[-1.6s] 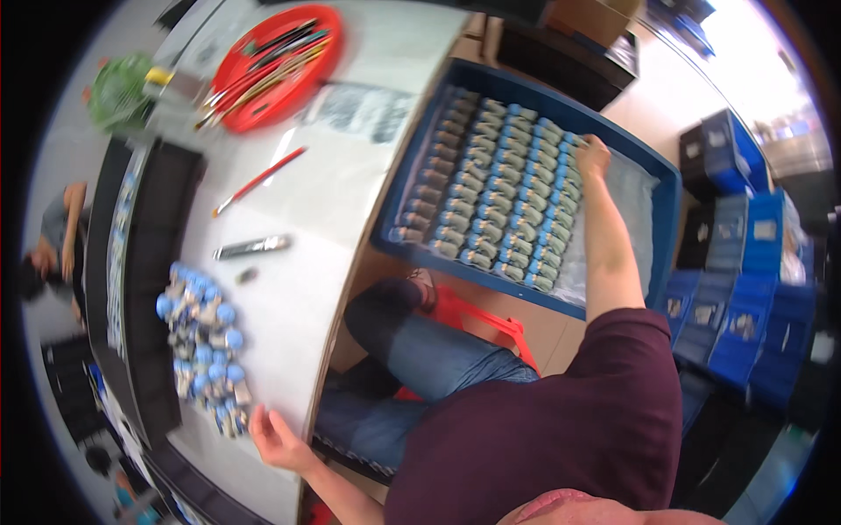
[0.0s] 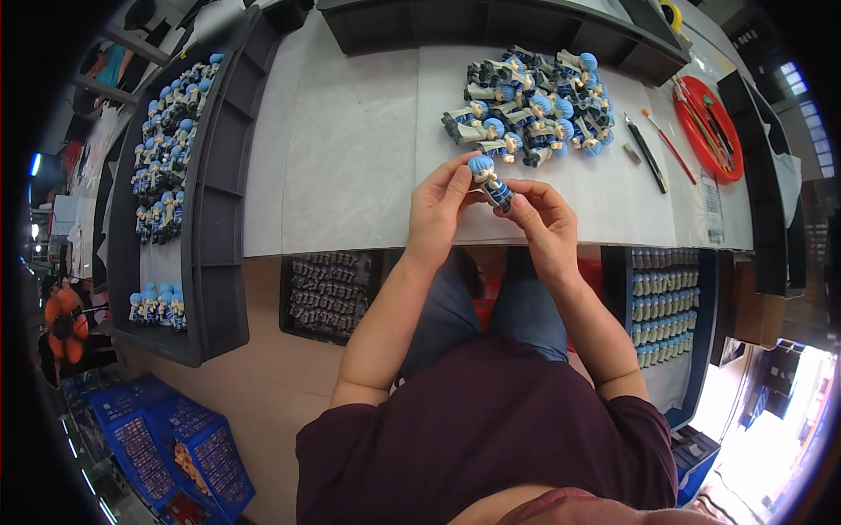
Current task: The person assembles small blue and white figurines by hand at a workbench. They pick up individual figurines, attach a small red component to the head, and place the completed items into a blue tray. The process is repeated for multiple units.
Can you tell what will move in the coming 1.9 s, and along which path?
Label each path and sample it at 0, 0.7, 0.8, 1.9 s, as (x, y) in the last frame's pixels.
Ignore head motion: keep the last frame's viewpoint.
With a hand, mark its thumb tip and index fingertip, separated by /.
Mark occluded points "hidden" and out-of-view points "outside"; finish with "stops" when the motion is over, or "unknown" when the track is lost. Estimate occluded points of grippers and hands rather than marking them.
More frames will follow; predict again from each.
right hand: (515, 200)/(510, 184) (503, 211)/(500, 190) stops

